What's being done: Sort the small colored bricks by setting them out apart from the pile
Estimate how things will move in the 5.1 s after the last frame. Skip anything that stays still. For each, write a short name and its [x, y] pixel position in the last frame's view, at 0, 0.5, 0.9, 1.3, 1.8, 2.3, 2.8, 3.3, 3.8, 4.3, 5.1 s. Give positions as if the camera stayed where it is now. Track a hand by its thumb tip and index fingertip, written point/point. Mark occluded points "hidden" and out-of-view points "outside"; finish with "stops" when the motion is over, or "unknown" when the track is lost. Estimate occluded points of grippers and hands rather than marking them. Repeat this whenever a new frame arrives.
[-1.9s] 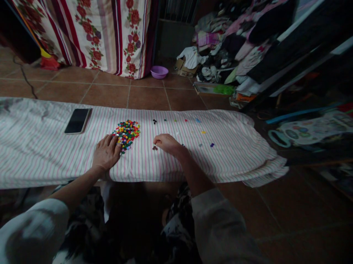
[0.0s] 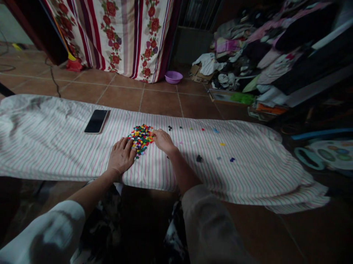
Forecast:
small lime green brick: hidden [153, 133] [155, 133] [167, 132] [192, 131] stops
right hand: [156, 137]/[151, 137] [157, 137]/[152, 135] [158, 138]/[153, 135] [170, 136]/[165, 134] [195, 133]/[191, 129] [193, 130]/[190, 128] [187, 129]/[184, 126] [152, 140]/[149, 141] [151, 141]/[147, 142] [149, 142]/[146, 140] [149, 142]/[147, 138]

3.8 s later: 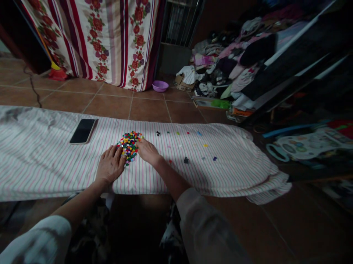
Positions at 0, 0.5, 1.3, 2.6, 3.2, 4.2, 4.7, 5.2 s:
small dark green brick: hidden hidden [136, 140] [169, 133] stops
right hand: [141, 147]/[136, 148] [139, 148]/[135, 146] [138, 148]/[136, 144] [171, 135]/[169, 133] [168, 134]/[165, 133] [171, 133]/[168, 130] [179, 133]/[175, 129] [178, 134]/[174, 133]

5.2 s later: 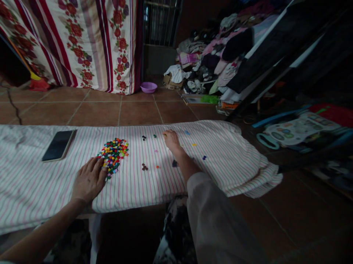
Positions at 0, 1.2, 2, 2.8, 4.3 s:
right hand: [165, 136]/[162, 135] [176, 135]/[172, 133] [158, 133]/[154, 133] [155, 134]/[153, 134] [121, 154]/[118, 155]

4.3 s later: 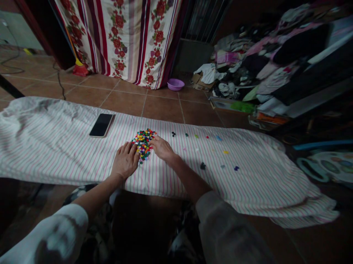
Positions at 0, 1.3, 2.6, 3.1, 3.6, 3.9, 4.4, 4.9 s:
small brown brick: hidden hidden [157, 144] [156, 143] [174, 139] [178, 150] [173, 159] [174, 159]
right hand: [152, 145]/[148, 145] [152, 146]/[150, 145] [161, 147]/[155, 147] [159, 145]/[153, 145] [176, 142]/[170, 140] [182, 152]/[175, 150] [177, 159]/[172, 160] [176, 161]/[171, 162]

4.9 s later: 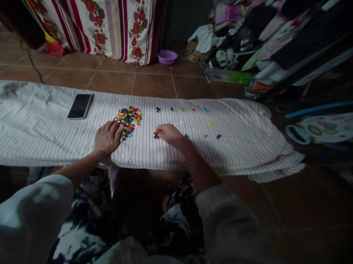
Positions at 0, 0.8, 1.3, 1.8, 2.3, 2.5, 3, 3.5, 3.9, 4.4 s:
right hand: [160, 135]/[155, 137] [161, 135]/[156, 134] [156, 128]/[151, 129] [129, 128]/[126, 131] [129, 128]/[128, 131] [130, 127]/[130, 131] [126, 131]/[129, 131] [128, 127]/[128, 129] [131, 127]/[131, 128] [134, 127]/[129, 127]

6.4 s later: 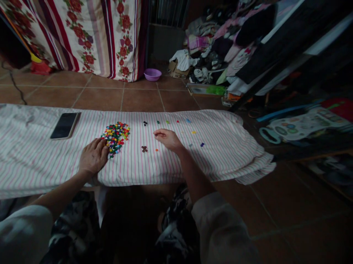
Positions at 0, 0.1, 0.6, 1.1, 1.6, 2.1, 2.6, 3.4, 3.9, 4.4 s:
small brown brick: [154, 134] [155, 134] [150, 139] [143, 146] [143, 146] [142, 146] [142, 146] [142, 146] [142, 146] hidden
right hand: [156, 138]/[153, 135] [157, 137]/[153, 136] [154, 142]/[148, 141] [148, 147]/[143, 150] [148, 151]/[142, 151] [144, 153]/[139, 148] [143, 153]/[139, 148] [144, 154]/[139, 147] [142, 152]/[138, 144] [128, 143]/[124, 144]

